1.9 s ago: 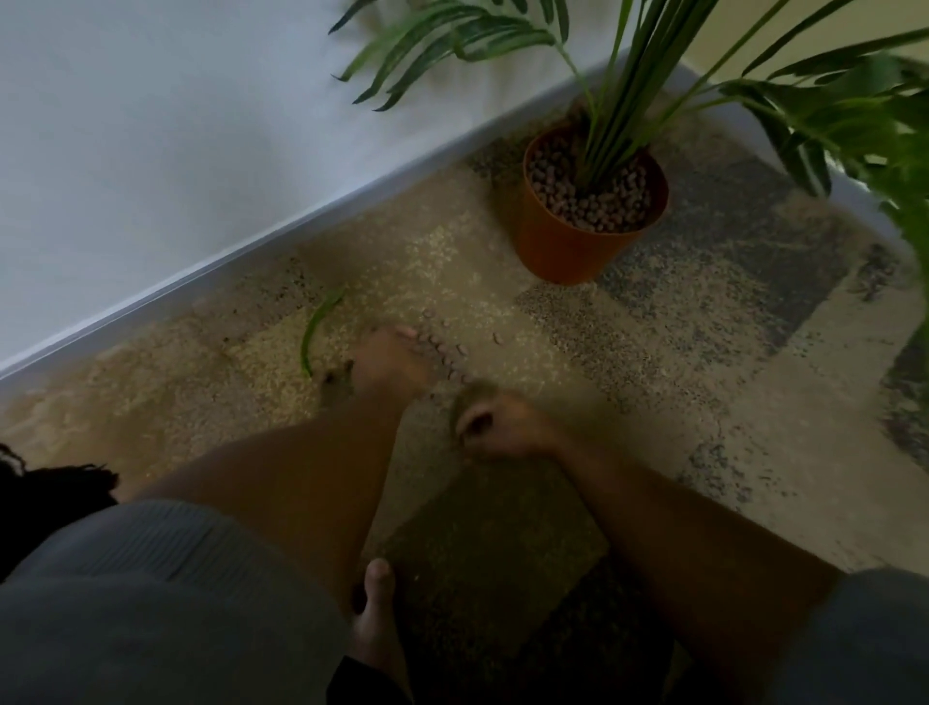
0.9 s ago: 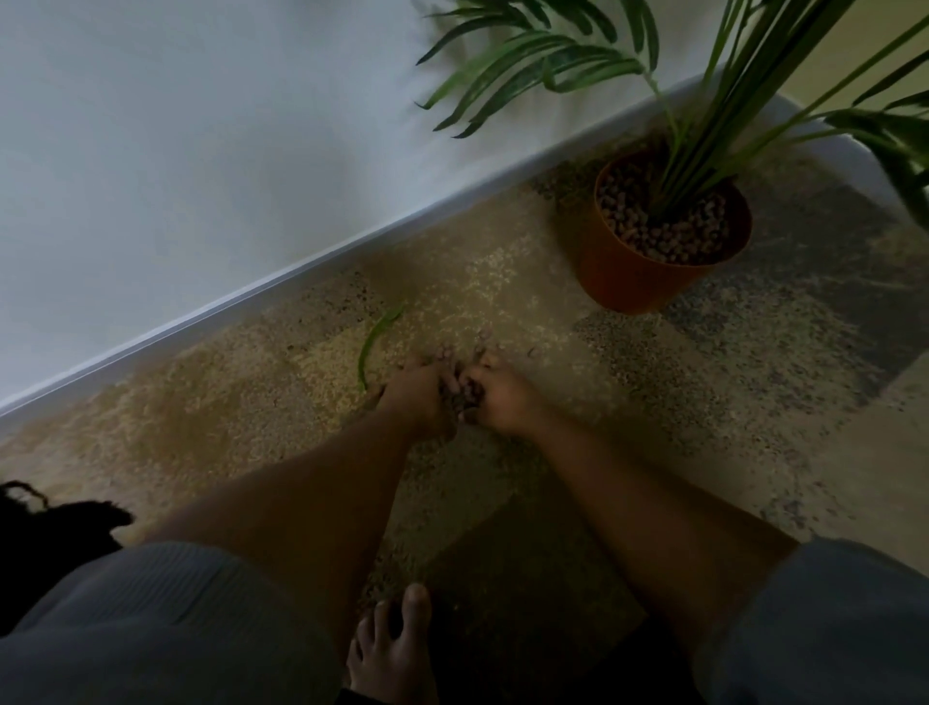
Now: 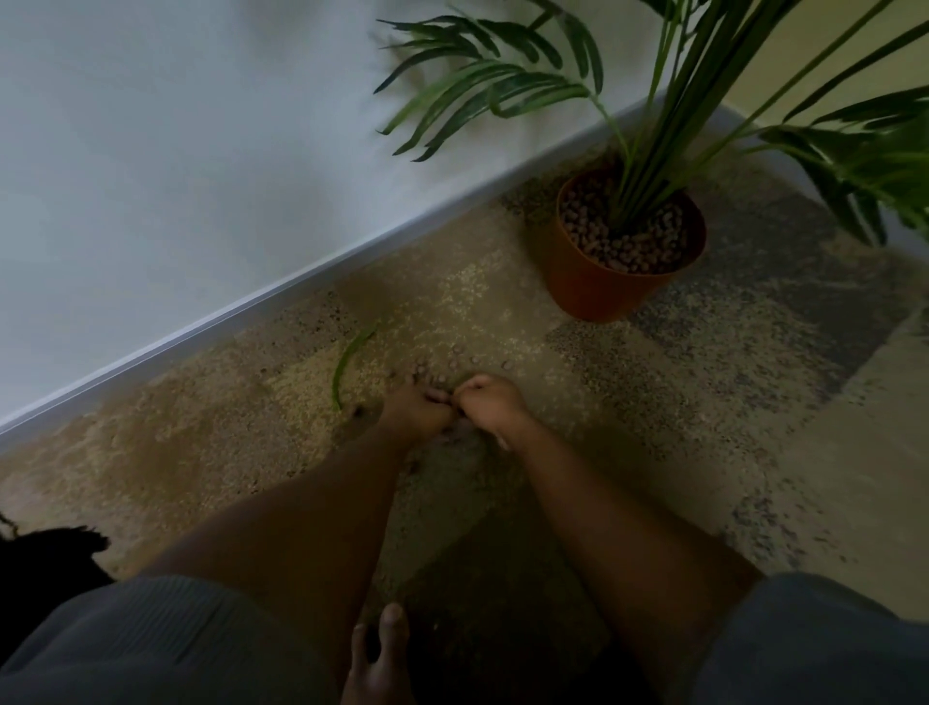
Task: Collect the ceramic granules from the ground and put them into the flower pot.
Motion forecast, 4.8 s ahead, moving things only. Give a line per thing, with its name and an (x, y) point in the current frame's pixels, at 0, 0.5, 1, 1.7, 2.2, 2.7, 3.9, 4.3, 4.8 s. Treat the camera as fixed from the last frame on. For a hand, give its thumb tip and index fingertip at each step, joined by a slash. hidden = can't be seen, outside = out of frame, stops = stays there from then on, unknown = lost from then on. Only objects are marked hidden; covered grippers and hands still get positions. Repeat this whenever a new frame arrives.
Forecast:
handful of brown ceramic granules: (451, 403) (497, 376) (602, 278) (649, 233) hidden hidden hidden hidden hidden
handful of brown ceramic granules: hidden hidden hidden hidden hidden (436, 376) (460, 397) (469, 398) (480, 382)
left hand: (456, 419)/(458, 409) (466, 360)/(480, 362) (550, 256)/(571, 241) (596, 202)/(619, 215) (513, 218)/(535, 218) (424, 323)/(426, 319) (451, 414)/(449, 390) (460, 412)/(472, 398) (463, 357)/(486, 369)
right hand: (456, 397)/(451, 398) (503, 352)/(500, 357) (617, 279)/(619, 268) (686, 241)/(661, 222) (658, 233)/(644, 221) (486, 348)/(480, 345) (475, 411)/(458, 389) (463, 414)/(451, 391) (488, 357)/(483, 363)

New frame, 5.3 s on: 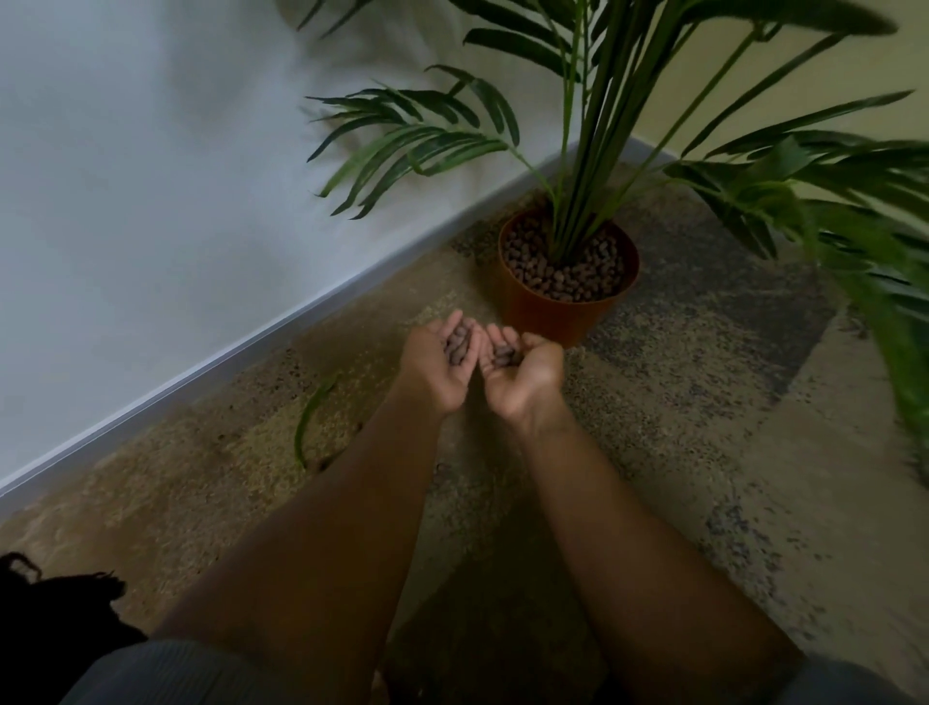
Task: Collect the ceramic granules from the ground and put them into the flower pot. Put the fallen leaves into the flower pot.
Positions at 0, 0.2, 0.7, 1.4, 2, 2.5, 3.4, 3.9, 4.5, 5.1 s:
handful of brown ceramic granules: (478, 349) (511, 290) (573, 261) hidden hidden hidden hidden hidden hidden hidden
handful of brown ceramic granules: hidden hidden hidden hidden (322, 472) (309, 478) (369, 508) (418, 472) (463, 381) (556, 254)
left hand: (446, 327)/(467, 317) (467, 266)/(496, 253) (522, 220)/(545, 236) (356, 331)/(379, 320) (264, 445)/(276, 447) (322, 499)/(313, 472) (369, 531)/(359, 492) (400, 511)/(390, 498) (422, 363)/(439, 362) (527, 227)/(543, 238)
right hand: (516, 340)/(496, 326) (547, 289)/(536, 271) (610, 252)/(581, 222) (445, 360)/(430, 360) (356, 435)/(356, 430) (338, 470)/(325, 474) (376, 515)/(359, 506) (419, 448)/(415, 446) (504, 360)/(486, 352) (602, 251)/(581, 233)

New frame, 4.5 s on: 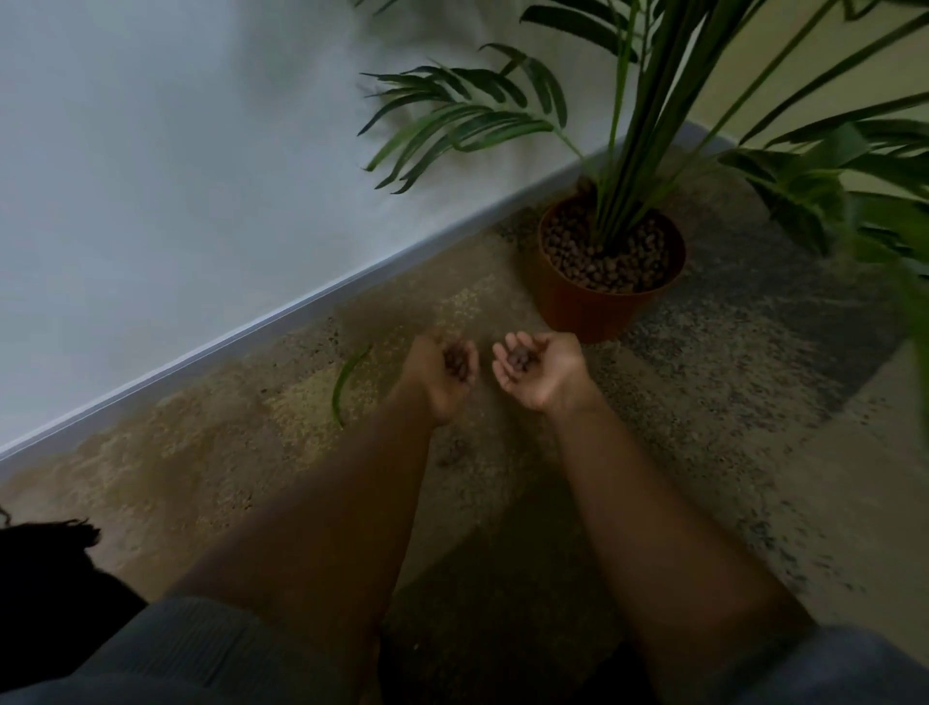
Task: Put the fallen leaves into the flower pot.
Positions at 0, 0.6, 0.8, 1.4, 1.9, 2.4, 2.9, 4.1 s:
handful of brown ceramic granules: (488, 360) (594, 241) hidden hidden hidden hidden hidden hidden
handful of brown ceramic granules: (456, 452) (456, 452) (456, 452) (456, 452) (457, 445) (459, 428) (471, 419) (467, 357)
narrow curved green leaf: (343, 379) (343, 379) (343, 379) (343, 379) (343, 379) (343, 379) (343, 379) (384, 336)
left hand: (449, 339)/(465, 340) (565, 210)/(583, 224) (543, 220)/(555, 226) (448, 392)/(452, 401) (445, 481)/(435, 444) (443, 439)/(442, 448) (459, 403)/(461, 400) (377, 363)/(387, 376)
right hand: (531, 344)/(513, 334) (642, 240)/(623, 221) (633, 248)/(616, 239) (468, 429)/(460, 412) (454, 448)/(455, 441) (457, 438)/(450, 432) (473, 403)/(462, 402) (464, 345)/(452, 341)

